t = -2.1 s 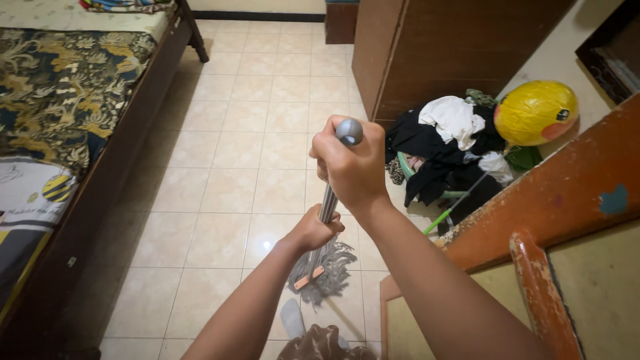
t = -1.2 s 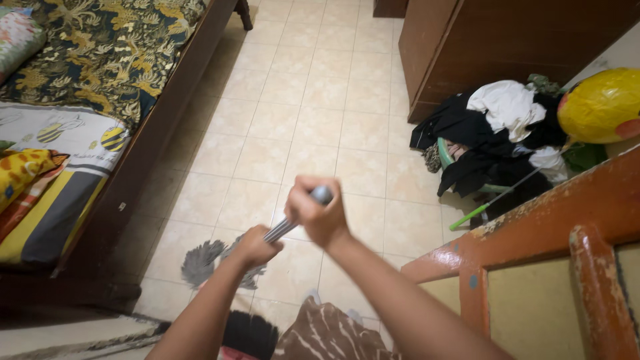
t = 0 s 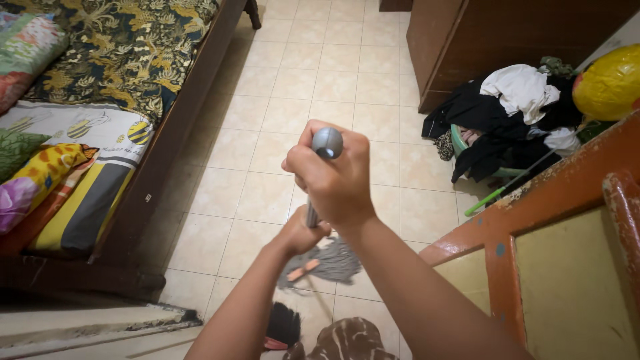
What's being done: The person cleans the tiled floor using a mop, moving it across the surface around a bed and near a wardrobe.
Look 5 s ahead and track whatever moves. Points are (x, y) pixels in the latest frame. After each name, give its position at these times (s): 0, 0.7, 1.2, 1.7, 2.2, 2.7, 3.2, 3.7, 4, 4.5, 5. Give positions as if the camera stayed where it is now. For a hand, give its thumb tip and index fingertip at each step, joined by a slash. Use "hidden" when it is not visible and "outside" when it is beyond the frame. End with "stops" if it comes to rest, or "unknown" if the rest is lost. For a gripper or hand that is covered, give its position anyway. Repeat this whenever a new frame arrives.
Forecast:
grey string mop with metal handle: (312, 220) (328, 232) (408, 253) (444, 297) (414, 263) (491, 300) (423, 272) (469, 297) (444, 315) (436, 324) outside
left hand: (329, 228)/(331, 220) (340, 226)/(334, 231) (413, 247)/(393, 256) (437, 271)/(415, 286) (417, 251)/(416, 243) (483, 289)/(455, 291) (479, 269)/(472, 259) (458, 281)/(441, 287) (428, 296)/(409, 303) (422, 311)/(403, 316) (470, 342)/(448, 348)
right hand: (298, 155)/(302, 169) (365, 209)/(380, 233) (473, 209)/(479, 245) (547, 240)/(540, 276) (467, 302)/(476, 318) (593, 242)/(608, 284) (506, 315)/(516, 334) (560, 283)/(568, 319) (560, 271)/(588, 310) (569, 284)/(584, 327) (559, 341)/outside

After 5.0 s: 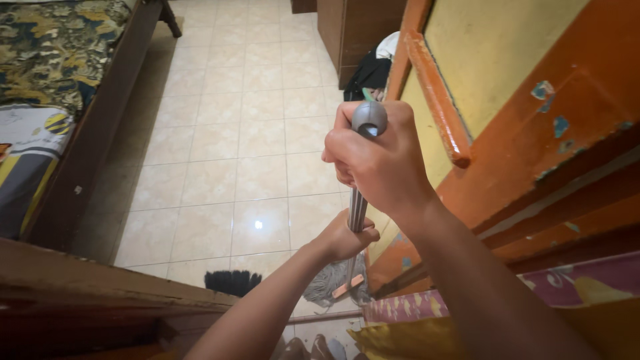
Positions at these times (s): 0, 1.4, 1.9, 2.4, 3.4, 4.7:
grey string mop with metal handle: (356, 222) (307, 215) (257, 219) (244, 226) (273, 207) (171, 250)
left hand: (375, 236)/(359, 244) (324, 222)/(321, 225) (275, 218)/(272, 219) (299, 213)/(292, 198) (290, 210)/(287, 217) (192, 234)/(198, 249)
right hand: (335, 141)/(349, 160) (285, 166)/(297, 178) (262, 210)/(270, 218) (264, 208)/(273, 220) (260, 173)/(271, 187) (121, 220)/(142, 230)

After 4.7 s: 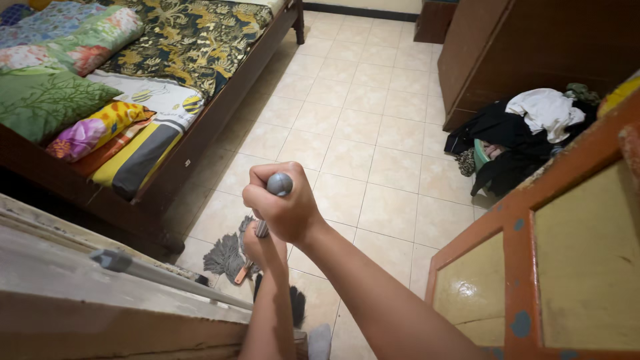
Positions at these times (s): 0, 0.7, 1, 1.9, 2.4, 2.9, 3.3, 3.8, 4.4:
grey string mop with metal handle: (262, 229) (273, 223) (271, 229) (241, 248) (264, 230) (279, 222) (343, 197) (426, 225) (418, 240)
left hand: (271, 217)/(271, 233) (276, 220)/(277, 226) (274, 222)/(275, 229) (249, 223)/(259, 235) (273, 217)/(272, 229) (279, 212)/(277, 220) (345, 195)/(343, 200) (437, 227)/(424, 241) (417, 243)/(404, 250)
right hand: (253, 193)/(267, 208) (282, 185)/(299, 196) (281, 199)/(299, 209) (254, 237)/(265, 244) (258, 193)/(276, 207) (301, 202)/(305, 215) (370, 152)/(378, 173) (452, 156)/(456, 181) (516, 162)/(518, 186)

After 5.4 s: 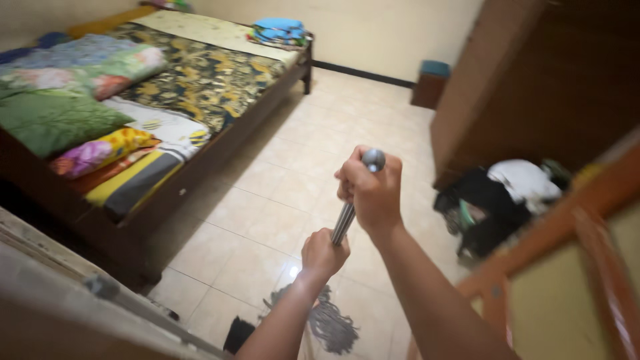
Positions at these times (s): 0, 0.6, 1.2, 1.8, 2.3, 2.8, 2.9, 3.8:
grey string mop with metal handle: (339, 233) (196, 244) (108, 245) (57, 240) (57, 229) (76, 244) stops
left hand: (343, 234)/(338, 249) (211, 242)/(215, 254) (124, 243)/(135, 254) (69, 227)/(43, 250) (40, 216)/(11, 240) (64, 213)/(33, 232) (71, 211)/(49, 228) (145, 135)/(111, 104)
right hand: (350, 168)/(351, 179) (151, 196)/(157, 205) outside outside outside outside (5, 204)/outside (212, 117)/(203, 76)

